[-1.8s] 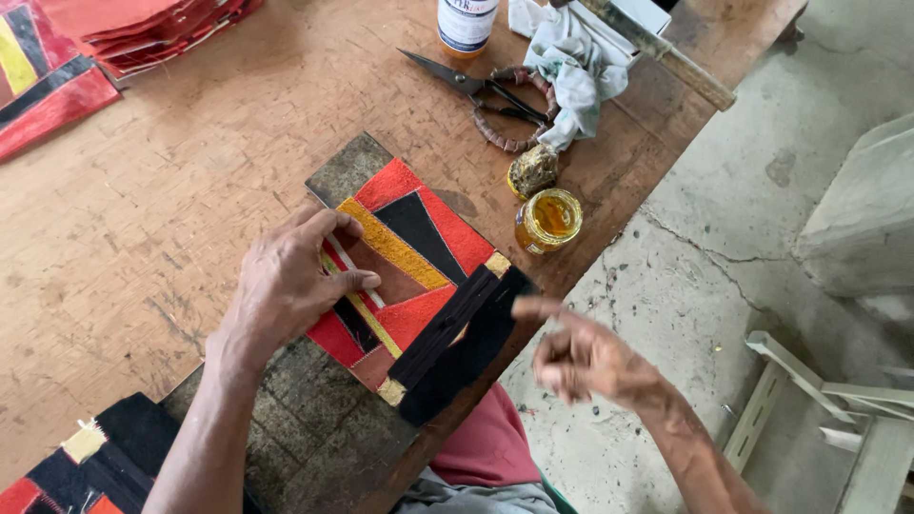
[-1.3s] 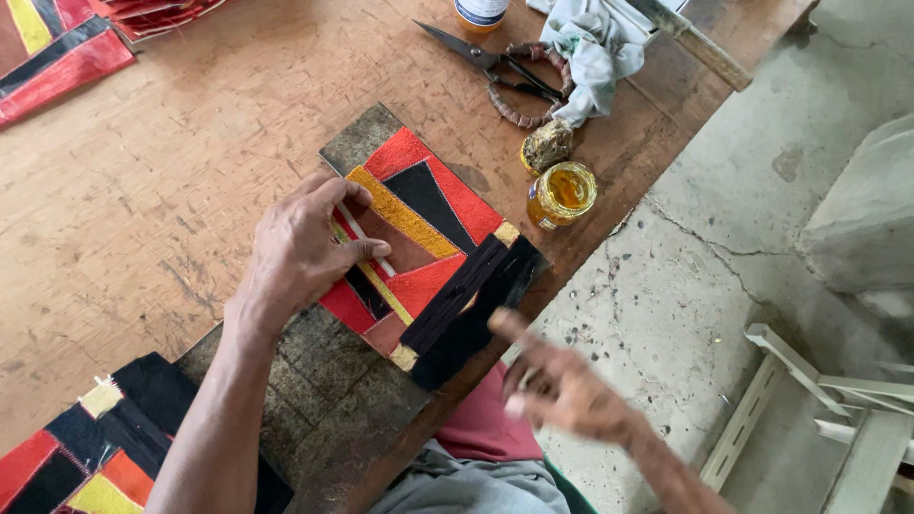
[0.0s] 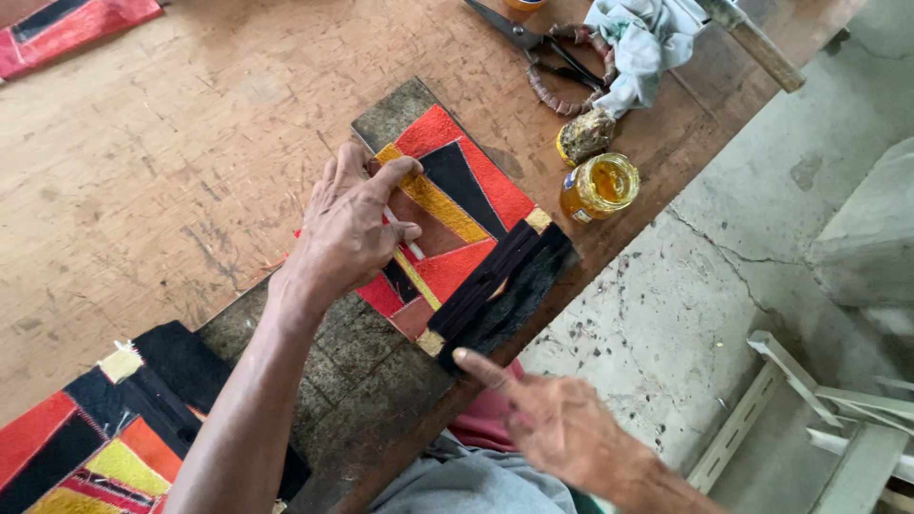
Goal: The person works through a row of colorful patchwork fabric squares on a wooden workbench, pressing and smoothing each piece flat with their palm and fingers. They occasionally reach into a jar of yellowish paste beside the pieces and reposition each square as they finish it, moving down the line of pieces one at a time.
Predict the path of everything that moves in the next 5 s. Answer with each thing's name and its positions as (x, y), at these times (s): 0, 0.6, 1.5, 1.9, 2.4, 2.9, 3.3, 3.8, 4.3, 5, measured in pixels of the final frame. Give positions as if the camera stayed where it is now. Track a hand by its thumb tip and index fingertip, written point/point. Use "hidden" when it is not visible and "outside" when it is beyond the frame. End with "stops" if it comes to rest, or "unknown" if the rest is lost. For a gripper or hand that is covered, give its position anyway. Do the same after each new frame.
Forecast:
red, black and yellow patchwork square: (440, 237) (440, 237) (440, 237) (440, 237) (440, 237) (440, 237) (440, 237) (440, 237) (440, 274) (454, 276)
left hand: (418, 238)/(416, 166) (428, 239)/(420, 167) (417, 244)/(414, 176) (421, 242)/(414, 171) (410, 240)/(417, 178) (409, 242)/(412, 180) (410, 240)/(413, 177) (411, 241)/(415, 182) (442, 229)/(479, 175) (409, 231)/(399, 192)
right hand: (524, 410)/(477, 341) (567, 362)/(531, 300) (613, 313)/(568, 240) (524, 425)/(485, 363) (638, 285)/(649, 218) (606, 231)/(622, 201) (537, 427)/(507, 328) (508, 445)/(474, 397) (624, 238)/(604, 193) (653, 244)/(654, 203)

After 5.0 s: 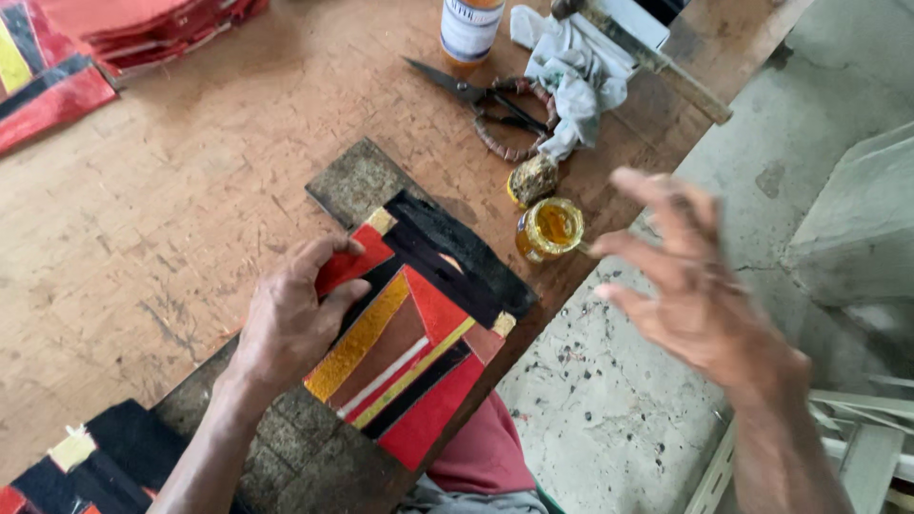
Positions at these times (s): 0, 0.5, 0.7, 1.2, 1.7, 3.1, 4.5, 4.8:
red, black and yellow patchwork square: (411, 323) (392, 323) stops
left hand: (362, 283)/(350, 245) (371, 307)/(352, 247) (370, 304)/(351, 245) (372, 301)/(351, 244) (371, 306)/(366, 246) (372, 306)/(360, 248) (380, 318)/(362, 247) (379, 317)/(362, 247)
right hand: (597, 283)/(591, 246) (539, 407)/(526, 301) (519, 457)/(482, 379) (484, 498)/(439, 423) (514, 405)/(523, 305) (515, 403)/(481, 348) (504, 465)/(465, 376) (465, 487)/(413, 405)

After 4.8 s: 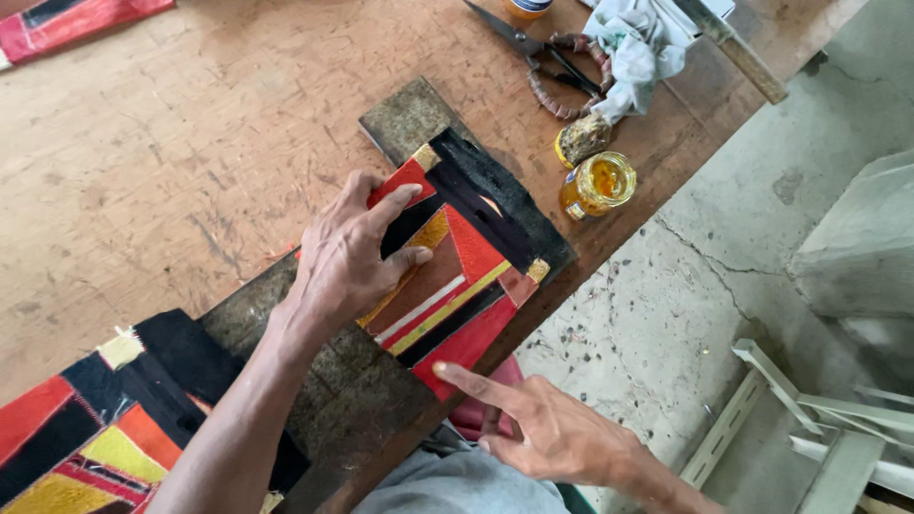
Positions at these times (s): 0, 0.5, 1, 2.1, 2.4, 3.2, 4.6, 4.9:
right hand: (492, 432)/(449, 349) (512, 410)/(466, 355) (569, 351)/(516, 293) (638, 245)/(632, 199) (692, 258)/(752, 175) (507, 429)/(460, 365) (490, 431)/(437, 366) (563, 366)/(539, 320)

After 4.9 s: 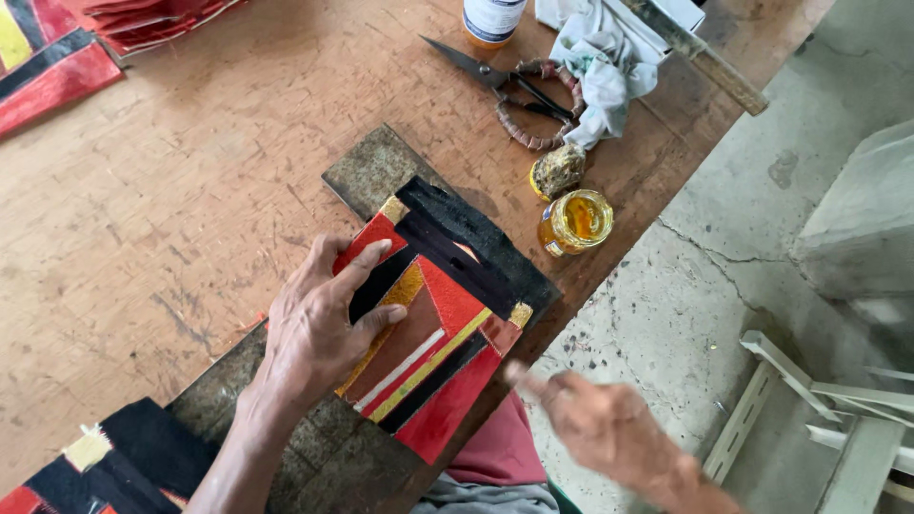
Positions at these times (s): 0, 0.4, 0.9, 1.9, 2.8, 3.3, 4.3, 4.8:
left hand: (398, 314)/(383, 242) (398, 313)/(381, 244) (387, 302)/(378, 240) (394, 345)/(376, 300) (381, 364)/(375, 303) (389, 356)/(379, 300) stops
right hand: (552, 398)/(523, 355) (554, 358)/(526, 303) (550, 368)/(530, 323) (609, 280)/(601, 237) (541, 419)/(531, 322) (480, 499)/(447, 420) (487, 452)/(430, 385) (511, 434)/(464, 386)

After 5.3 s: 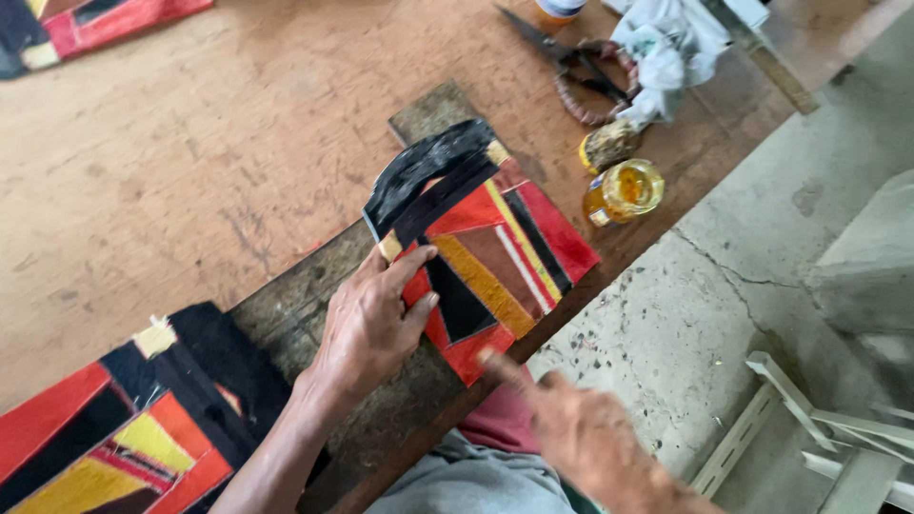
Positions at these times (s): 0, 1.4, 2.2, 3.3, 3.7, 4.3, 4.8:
red, black and yellow patchwork square: (478, 250) (478, 250) (478, 250) (478, 250) (472, 248) (439, 236) (473, 233)
left hand: (431, 303)/(426, 250) (460, 241)/(415, 139) (463, 237)/(422, 142) (458, 239)/(425, 142) (456, 233)/(429, 157) (359, 240)/(364, 201) (427, 296)/(423, 254)
right hand: (546, 388)/(493, 330) (565, 369)/(547, 269) (537, 406)/(472, 334) (607, 320)/(573, 246) (579, 355)/(561, 309) (612, 244)/(616, 209) (659, 264)/(657, 207)

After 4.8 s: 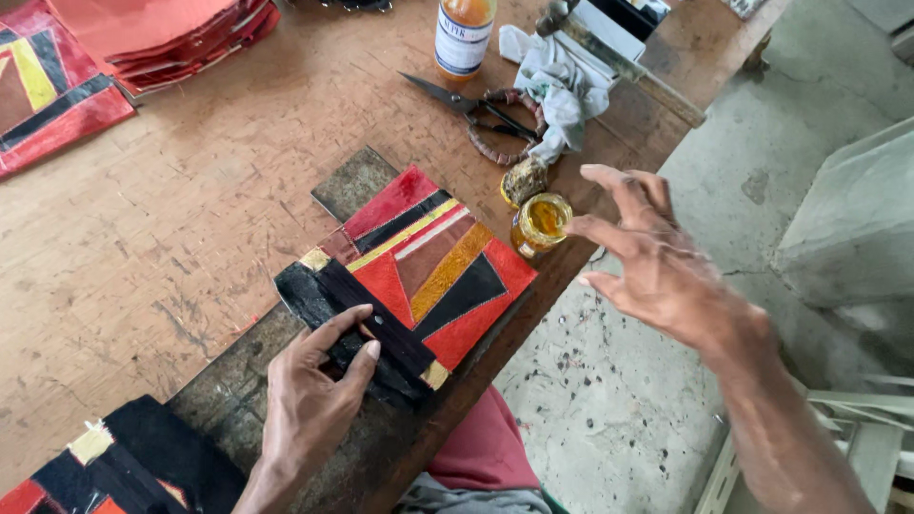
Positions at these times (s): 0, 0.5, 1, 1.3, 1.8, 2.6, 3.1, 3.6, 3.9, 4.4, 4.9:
left hand: (373, 351)/(364, 311) (377, 383)/(364, 325) (384, 379)/(364, 327) (385, 379)/(364, 326) (384, 380)/(365, 326) (385, 379)/(370, 314) (385, 383)/(364, 317) (380, 387)/(351, 297) (342, 359)/(318, 311) (396, 307)/(340, 215) (396, 307)/(347, 233)
right hand: (588, 286)/(573, 234) (558, 390)/(542, 288) (513, 437)/(477, 367) (496, 478)/(456, 390) (485, 463)/(441, 391) (497, 436)/(467, 374) (557, 373)/(498, 325) (571, 281)/(557, 229) (568, 264)/(553, 227) (648, 329)/(644, 223) (510, 403)/(473, 320)

